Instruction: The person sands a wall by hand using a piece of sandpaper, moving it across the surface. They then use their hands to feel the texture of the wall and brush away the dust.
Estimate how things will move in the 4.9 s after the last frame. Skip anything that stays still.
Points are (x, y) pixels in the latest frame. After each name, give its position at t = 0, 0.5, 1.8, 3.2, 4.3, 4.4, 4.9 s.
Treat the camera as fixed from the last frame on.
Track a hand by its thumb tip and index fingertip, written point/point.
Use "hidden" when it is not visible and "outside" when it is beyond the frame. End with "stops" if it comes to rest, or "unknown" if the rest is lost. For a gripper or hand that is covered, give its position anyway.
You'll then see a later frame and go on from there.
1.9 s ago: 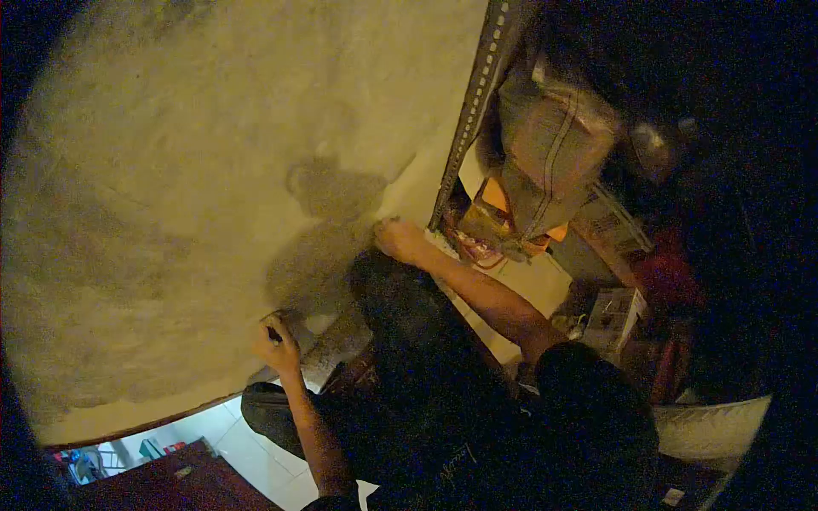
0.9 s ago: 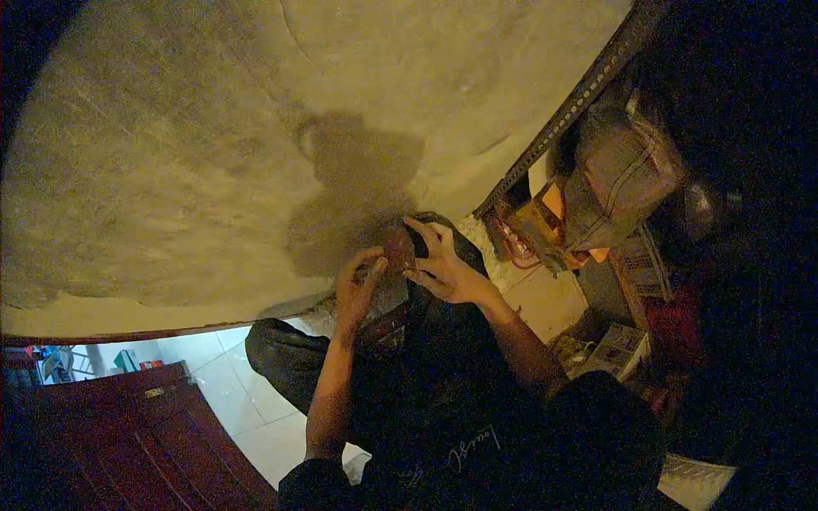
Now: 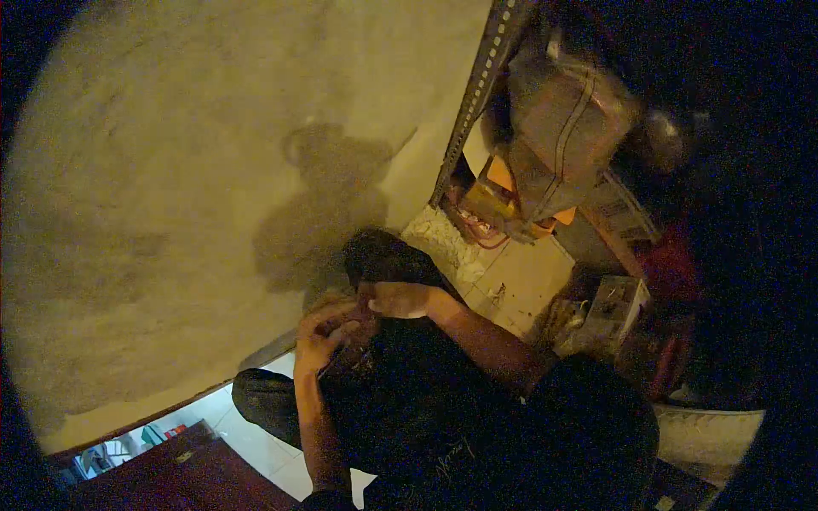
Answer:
small piece of sandpaper: (364, 307) (370, 302) hidden hidden (421, 158) (429, 148) (426, 149)
left hand: (358, 327)/(354, 309) (354, 316)/(372, 295) (245, 299)/(201, 313) stops
right hand: (362, 296)/(358, 308) (387, 307)/(377, 306) (424, 141)/(438, 125) (415, 145)/(434, 136) (421, 155)/(430, 148) (430, 147)/(431, 143) (404, 169)/(415, 156)

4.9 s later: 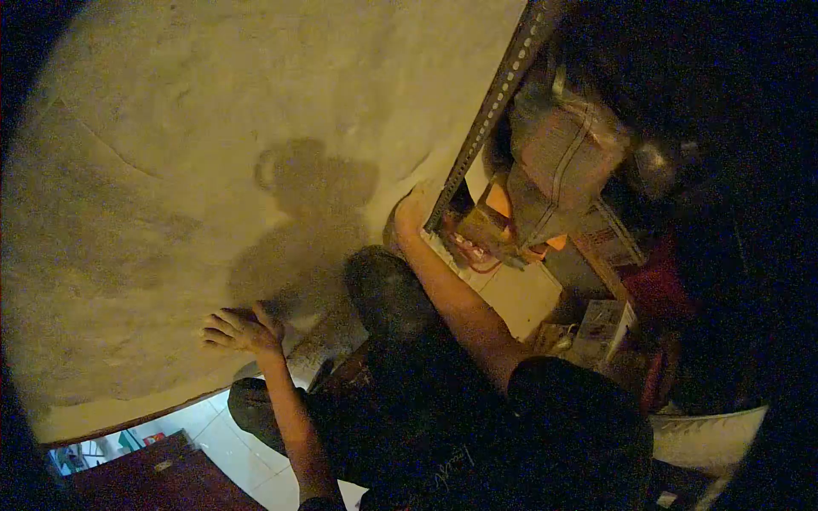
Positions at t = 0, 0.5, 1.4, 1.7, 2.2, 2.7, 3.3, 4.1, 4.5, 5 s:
right hand: (412, 191)/(421, 180) (421, 179)/(431, 170) (442, 170)/(438, 166) (447, 164)/(450, 155) (445, 166)/(447, 162) (444, 163)/(449, 153) (439, 165)/(437, 165) (446, 156)/(438, 158) (434, 176)/(425, 179) (412, 173)/(398, 172)

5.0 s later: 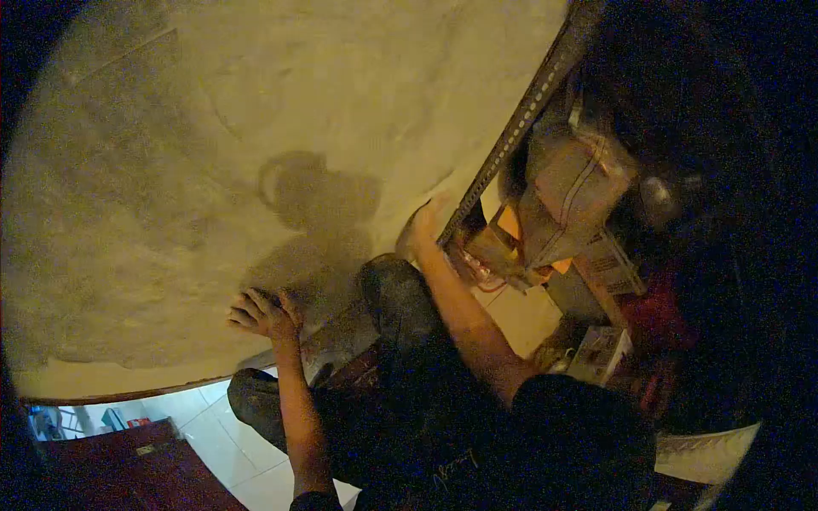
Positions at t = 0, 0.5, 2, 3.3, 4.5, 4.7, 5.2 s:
right hand: (434, 189)/(420, 186) (421, 189)/(404, 186) (450, 166)/(432, 159) (411, 198)/(392, 191) (402, 207)/(381, 203) (404, 207)/(383, 198) (430, 181)/(411, 178)

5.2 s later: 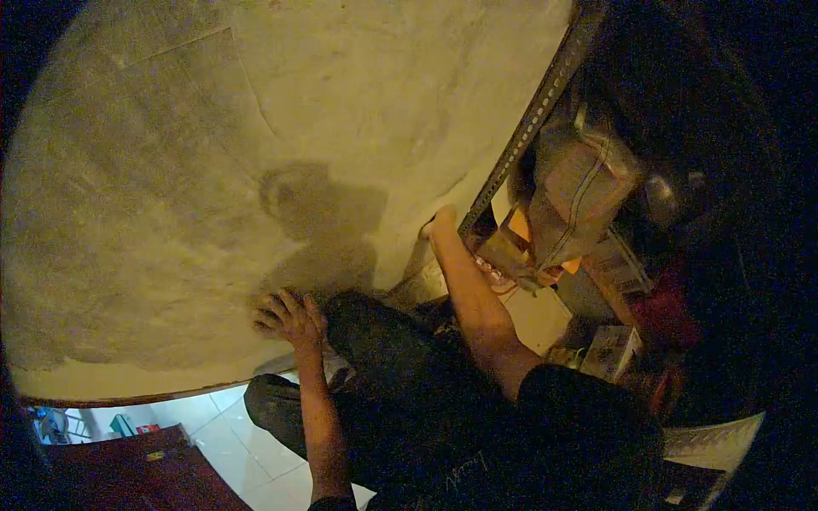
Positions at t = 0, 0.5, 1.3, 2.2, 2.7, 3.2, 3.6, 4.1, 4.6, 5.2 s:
small piece of sandpaper: hidden hidden hidden (377, 277) (349, 313) (350, 324) (342, 325) (342, 321) (340, 311) (334, 314)
left hand: (308, 292)/(278, 286) (304, 292)/(273, 287) (306, 292)/(279, 284) (374, 292)/(361, 285) (357, 330)/(357, 320) (357, 327)/(358, 326) (341, 338)/(346, 344) (342, 343)/(357, 329) (329, 317)/(342, 308) (335, 335)/(320, 314)
right hand: (443, 185)/(425, 183) (446, 187)/(430, 185) (453, 206)/(437, 209) (389, 271)/(386, 269) (358, 312)/(361, 309) (345, 325)/(346, 323) (349, 322)/(350, 322) (345, 303)/(344, 303) (348, 302)/(341, 298) (343, 297)/(339, 300)

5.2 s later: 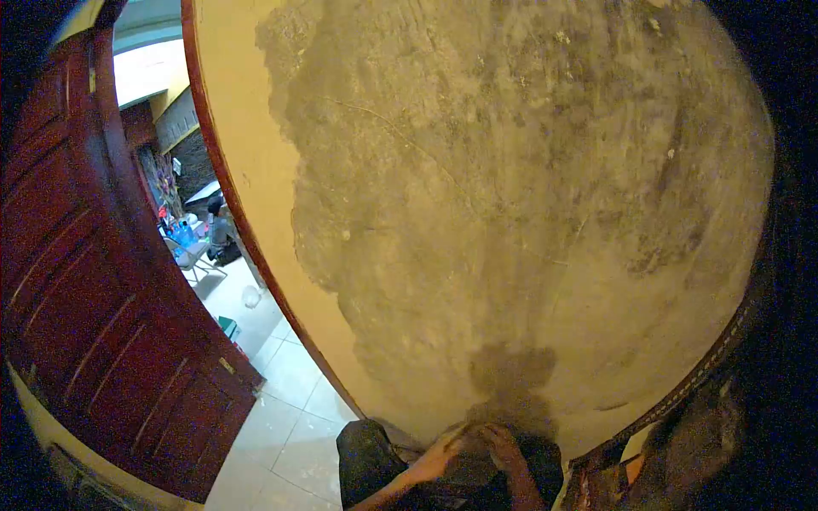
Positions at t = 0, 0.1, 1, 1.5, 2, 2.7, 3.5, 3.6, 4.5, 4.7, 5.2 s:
small piece of sandpaper: (469, 436) (438, 416) (332, 184) (265, 5) (264, 56) (247, 7) outside (263, 28) (255, 5) (264, 20) outside
left hand: (460, 446)/(463, 428) (440, 428)/(436, 404) outside (298, 18)/outside (296, 67)/(276, 38) (277, 10)/outside (291, 2)/outside (299, 44)/(267, 13) (288, 19)/outside (286, 32)/(276, 3) (320, 1)/outside
right hand: (484, 432)/(478, 432) (485, 433)/(479, 433) (490, 431)/(483, 430) (492, 429)/(490, 426) (547, 366)/(581, 338) (539, 369)/(575, 344) unknown

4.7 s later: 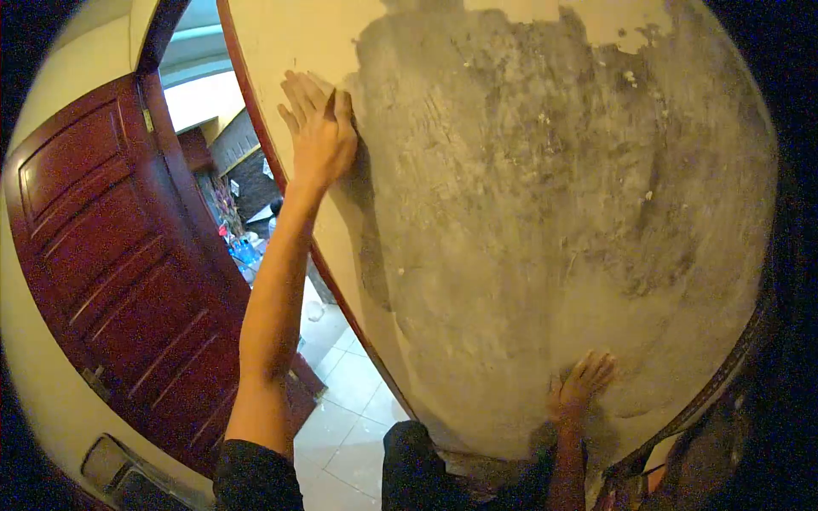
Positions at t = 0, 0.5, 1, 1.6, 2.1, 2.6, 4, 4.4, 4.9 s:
small piece of sandpaper: (321, 89) (332, 62) (347, 53) (311, 106) (316, 70) (324, 59) (306, 45) (291, 28) (294, 32)
left hand: (342, 100)/(327, 72) (364, 72)/(329, 42) (378, 65)/(338, 32) (336, 119)/(312, 91) (342, 83)/(307, 57) (349, 74)/(334, 49) (327, 59)/(300, 39) (312, 44)/(302, 33) (319, 42)/(301, 25)

